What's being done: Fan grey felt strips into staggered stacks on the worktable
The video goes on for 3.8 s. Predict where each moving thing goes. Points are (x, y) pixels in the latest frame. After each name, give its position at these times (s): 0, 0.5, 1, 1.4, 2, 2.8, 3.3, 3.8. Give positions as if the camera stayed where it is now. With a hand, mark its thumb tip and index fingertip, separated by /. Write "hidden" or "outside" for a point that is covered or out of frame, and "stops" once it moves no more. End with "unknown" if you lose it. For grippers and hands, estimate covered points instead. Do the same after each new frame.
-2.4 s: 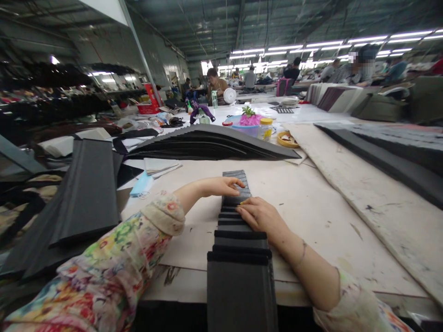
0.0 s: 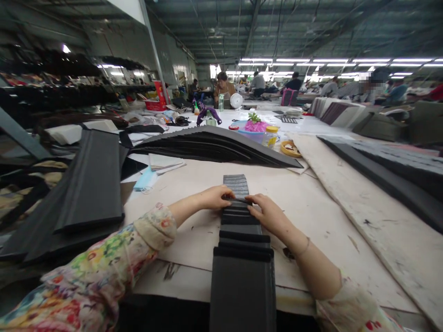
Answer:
stack of dark grey felt strips with black ends: (243, 272) (245, 272) (245, 276) (244, 279) (242, 281) (248, 275) hidden hidden
left hand: (230, 205)/(235, 200) (230, 204)/(238, 205) (228, 209)/(236, 209) (212, 206)/(223, 205) (234, 280)/(217, 226) (238, 306)/(228, 248) unknown
right hand: (249, 207)/(244, 200) (243, 207)/(238, 203) (243, 208)/(241, 211) (243, 209)/(241, 213) (242, 196)/(245, 204) (238, 232)/(235, 228) (232, 219)/(224, 229) (231, 228)/(223, 233)

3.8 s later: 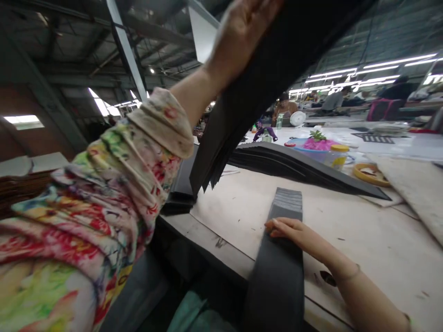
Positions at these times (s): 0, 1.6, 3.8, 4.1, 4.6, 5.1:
stack of grey felt strips with light grey ends: (278, 267) (272, 254) (265, 275) stops
right hand: (272, 221)/(265, 227) (270, 228)/(276, 212) (315, 297)/(308, 299) (287, 240)/(287, 235) (285, 236)/(286, 243) (294, 235)/(287, 243)

